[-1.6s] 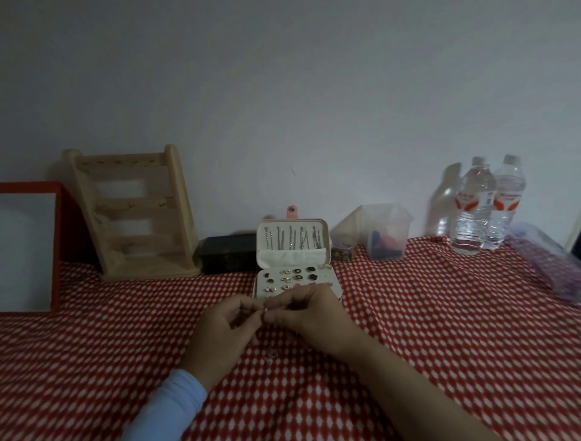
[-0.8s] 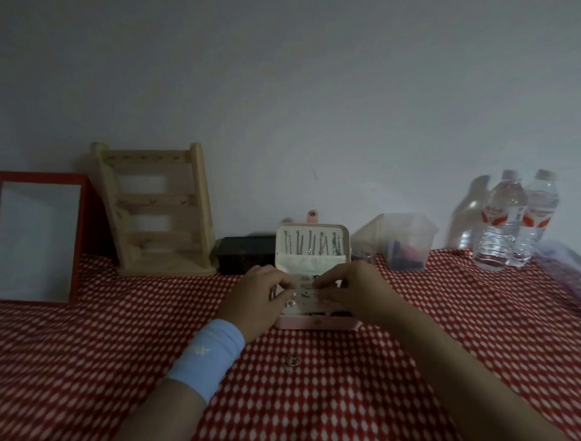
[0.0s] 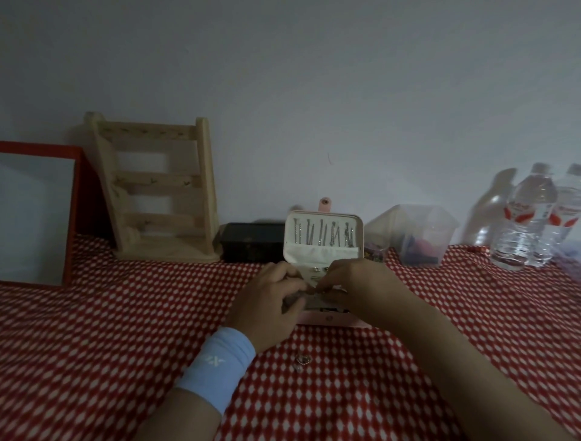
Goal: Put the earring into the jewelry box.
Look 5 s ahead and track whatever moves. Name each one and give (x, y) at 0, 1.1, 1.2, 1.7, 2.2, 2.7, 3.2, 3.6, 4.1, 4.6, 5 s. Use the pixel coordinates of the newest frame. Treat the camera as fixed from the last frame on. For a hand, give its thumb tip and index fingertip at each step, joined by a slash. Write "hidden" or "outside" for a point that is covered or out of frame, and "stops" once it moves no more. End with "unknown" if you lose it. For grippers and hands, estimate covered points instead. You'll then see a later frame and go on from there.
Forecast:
small stud earring: (310, 292) (318, 300) (319, 301) (319, 301) (319, 301) hidden hidden hidden hidden hidden hidden
silver hoop earring: (304, 360) (304, 360) (303, 356) (300, 335) (305, 326) (305, 320) (362, 265) (358, 269) (357, 271) (361, 270) (362, 272)
left hand: (306, 295)/(310, 289) (289, 325)/(289, 333) (287, 339)/(285, 348) (297, 342)/(310, 324) (293, 331)/(303, 326) (296, 322)/(307, 323) (350, 265)/(356, 264) (350, 278)/(355, 276) (351, 278)/(355, 273) (358, 273)/(363, 266) (331, 289)/(339, 289)
right hand: (321, 291)/(311, 283) (300, 336)/(294, 332) (300, 356)/(293, 345) (306, 339)/(298, 336) (311, 320)/(308, 337) (316, 324)/(311, 320) (376, 265)/(368, 259) (368, 272)/(360, 263) (366, 274)/(359, 265) (363, 272)/(358, 264) (353, 281)/(346, 270)

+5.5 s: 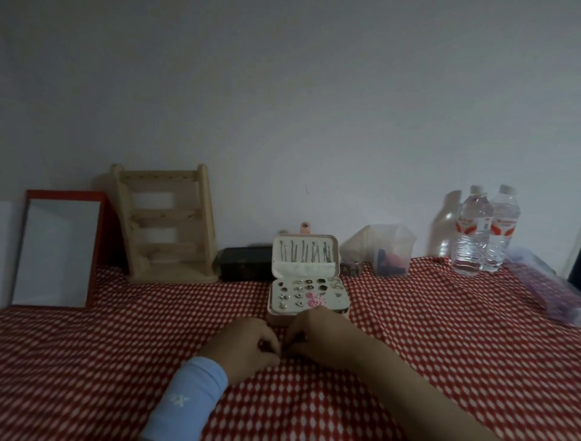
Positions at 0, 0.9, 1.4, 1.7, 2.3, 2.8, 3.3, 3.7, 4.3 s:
small silver earring: (281, 354) (318, 285) (318, 290) (319, 289) (321, 290) (334, 262) (336, 280) (336, 296) hidden
left hand: (283, 356)/(286, 356) (317, 286)/(322, 278) (317, 291)/(320, 285) (317, 292)/(322, 284) (318, 291)/(322, 289) (335, 260)/(336, 260) (336, 280)/(336, 280) (330, 294)/(333, 289) (323, 296)/(327, 295)
right hand: (287, 345)/(281, 343) (326, 283)/(322, 292) (323, 288)/(318, 296) (323, 282)/(319, 299) (330, 281)/(322, 291) (340, 264)/(334, 262) (342, 281)/(336, 273) (345, 296)/(338, 290) (336, 292)/(332, 290)

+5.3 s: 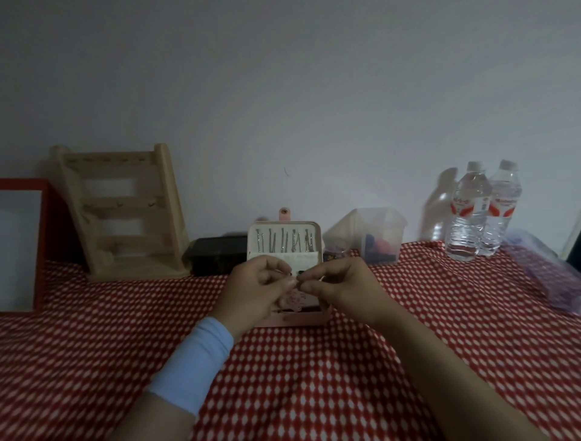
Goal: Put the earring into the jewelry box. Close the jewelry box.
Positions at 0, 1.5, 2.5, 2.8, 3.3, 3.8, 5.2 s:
pink jewelry box: (287, 271) (287, 271) (287, 271) (287, 271) (285, 275) (284, 281) (275, 297)
small silver earring: (297, 278) (298, 293) hidden hidden hidden hidden hidden
left hand: (292, 281)/(290, 275) (297, 296)/(297, 289) (256, 305)/(257, 281) (252, 301)/(250, 276) (256, 238)/(249, 221) (258, 242)/(255, 222) (272, 308)/(276, 282)
right hand: (305, 284)/(299, 280) (308, 289)/(299, 286) (328, 289)/(319, 288) (329, 300)/(314, 272) (319, 248)/(313, 233) (319, 247)/(310, 235) (274, 319)/(276, 279)

